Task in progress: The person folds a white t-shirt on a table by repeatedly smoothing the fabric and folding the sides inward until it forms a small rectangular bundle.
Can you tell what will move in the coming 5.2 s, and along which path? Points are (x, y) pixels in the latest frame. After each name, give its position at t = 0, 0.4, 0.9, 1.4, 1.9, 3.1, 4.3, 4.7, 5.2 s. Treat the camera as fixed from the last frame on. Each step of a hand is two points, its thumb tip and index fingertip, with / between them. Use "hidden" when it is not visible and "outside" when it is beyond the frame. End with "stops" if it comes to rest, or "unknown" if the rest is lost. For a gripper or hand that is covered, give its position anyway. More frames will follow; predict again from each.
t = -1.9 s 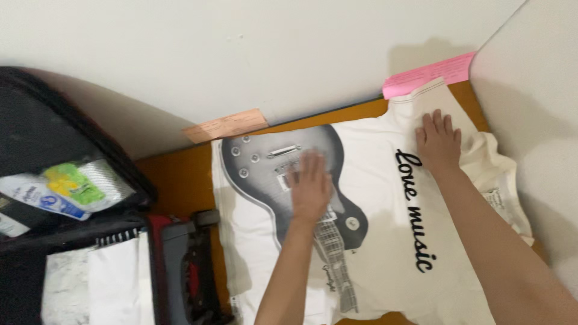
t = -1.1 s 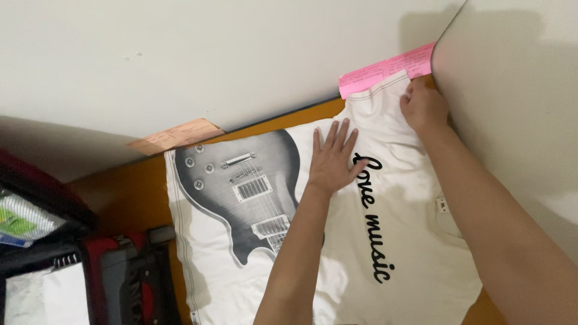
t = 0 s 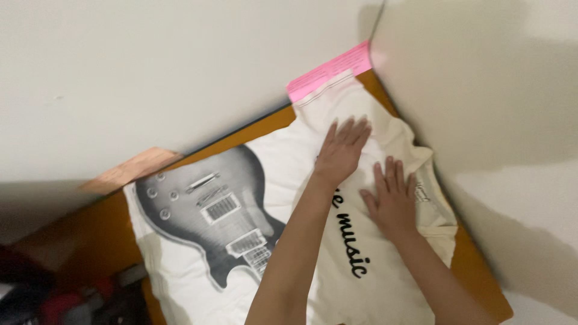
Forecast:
white t-shirt with guitar print: (300, 230) (297, 226) (298, 226) (311, 231) (308, 233) (308, 233) (304, 231) (302, 231) (304, 227)
left hand: (355, 142)/(364, 122) (389, 118)/(390, 96) (385, 106)/(382, 100) (416, 176)/(423, 152) outside/(425, 302) (422, 255)/(437, 234) (421, 259)/(438, 238) (418, 259)/(433, 238) (392, 314)/(401, 289)
right hand: (364, 190)/(380, 162) (384, 190)/(412, 168) (384, 195)/(414, 175) (421, 229)/(440, 203) (468, 253)/(475, 233) (460, 269)/(446, 264) (475, 252)/(472, 252) (446, 274)/(444, 278) (437, 298)/(434, 295)

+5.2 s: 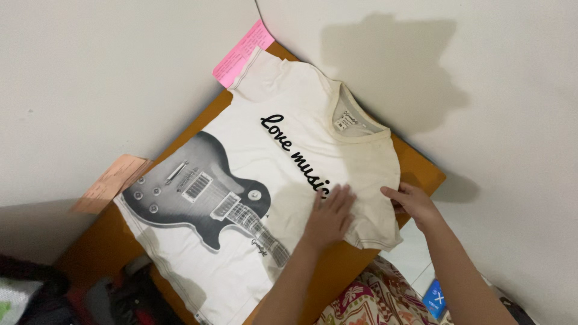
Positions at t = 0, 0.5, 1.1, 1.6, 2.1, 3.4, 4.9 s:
left hand: (351, 214)/(351, 192) (351, 246)/(353, 237) (354, 259)/(356, 240) (341, 228)/(344, 220) (349, 252)/(352, 246) (354, 247)/(356, 236) (352, 246)/(353, 242)
right hand: (384, 189)/(385, 191) (390, 192)/(392, 202) (395, 214)/(397, 222) (390, 217)/(392, 226) (396, 192)/(393, 195) (381, 193)/(373, 190) (405, 165)/(401, 171)

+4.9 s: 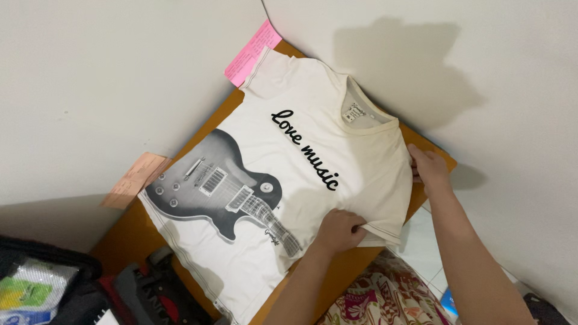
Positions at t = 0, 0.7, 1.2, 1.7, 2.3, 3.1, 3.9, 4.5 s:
white t-shirt with guitar print: (272, 172) (271, 174) (271, 175) (274, 174) (271, 176) (264, 188) (268, 195) (278, 193)
left hand: (362, 231)/(363, 227) (360, 231)/(362, 227) (361, 232)/(361, 229) (366, 228)/(361, 228) (360, 241)/(356, 237) (309, 263)/(306, 244) (250, 317)/(249, 309) (249, 284)/(226, 286)
right hand: (415, 150)/(411, 157) (405, 135)/(410, 135) (410, 182)/(411, 189) (411, 209)/(416, 210) (417, 248)/(409, 221) (322, 228)/(318, 207) (353, 248)/(334, 234) (374, 178)/(369, 152)

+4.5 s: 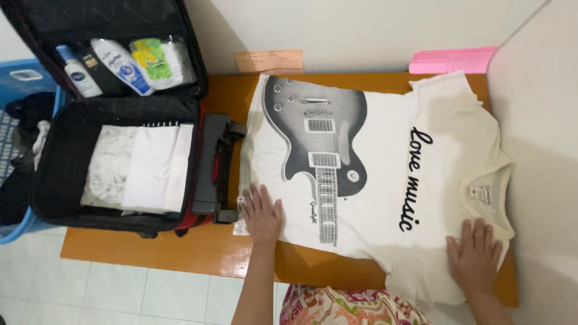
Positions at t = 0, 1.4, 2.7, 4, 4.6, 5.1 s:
white t-shirt with guitar print: (370, 170) (375, 169) (380, 142) (375, 147) (379, 138) (379, 147)
left hand: (280, 201)/(262, 184) (258, 177)/(249, 161) (465, 68)/(477, 54) (441, 61)/(434, 55) (448, 69)/(444, 70) (430, 107)/(436, 104)
right hand: (449, 239)/(468, 220) (430, 224)/(444, 200) (473, 95)/(499, 81) (478, 64)/(479, 66) (486, 79)/(486, 78) (489, 122)/(485, 116)

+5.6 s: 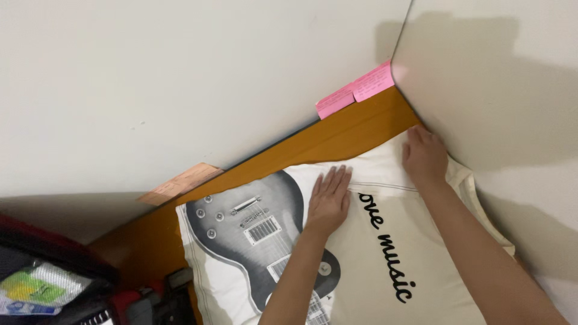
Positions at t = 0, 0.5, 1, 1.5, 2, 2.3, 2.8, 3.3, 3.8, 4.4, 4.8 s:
white t-shirt with guitar print: (334, 251) (337, 252) (336, 247) (336, 255) (326, 264) (333, 262) (327, 265) (334, 267) (338, 263) (325, 240) (321, 245)
left hand: (347, 191)/(349, 171) (356, 188)/(351, 167) (367, 181)/(353, 159) (322, 211)/(309, 190) (234, 212)/(218, 200) (270, 233)/(256, 215) (207, 226)/(198, 212) (232, 221)/(216, 206) (222, 218)/(212, 200) (250, 219)/(246, 204) (286, 243)/(265, 226)
right hand: (403, 147)/(407, 131) (375, 175)/(379, 151) (398, 162)/(412, 136) (366, 180)/(370, 156) (296, 208)/(295, 182) (282, 220)/(278, 193) (277, 224)/(273, 197) (291, 222)/(286, 198) (397, 153)/(397, 151) (354, 166)/(353, 143) (359, 231)/(366, 202)

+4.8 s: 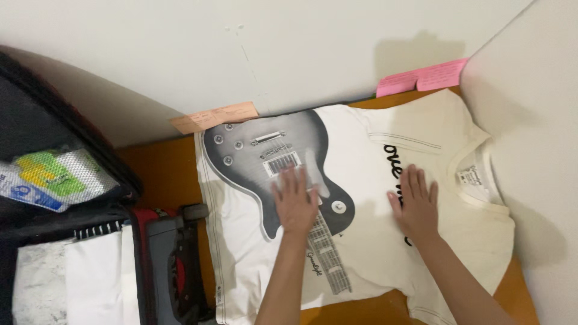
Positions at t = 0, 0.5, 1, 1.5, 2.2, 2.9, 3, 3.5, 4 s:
white t-shirt with guitar print: (350, 196) (352, 197) (359, 191) (380, 191) (384, 193) (389, 196) (390, 194) (387, 197) (374, 207)
left hand: (317, 185)/(301, 164) (410, 215)/(409, 191) (456, 189)/(469, 172) (475, 170)/(478, 166) (478, 166)/(485, 161) (480, 164)/(480, 161) (486, 164)/(483, 161) (524, 240)/(545, 225) outside/(470, 300)
right hand: (390, 194)/(406, 169) (449, 237)/(471, 217) (461, 273)/(488, 251) (473, 276)/(499, 255) (476, 277)/(499, 256) (478, 278)/(503, 257) (478, 277)/(504, 255) (473, 311)/(502, 289) (504, 285)/(513, 261)

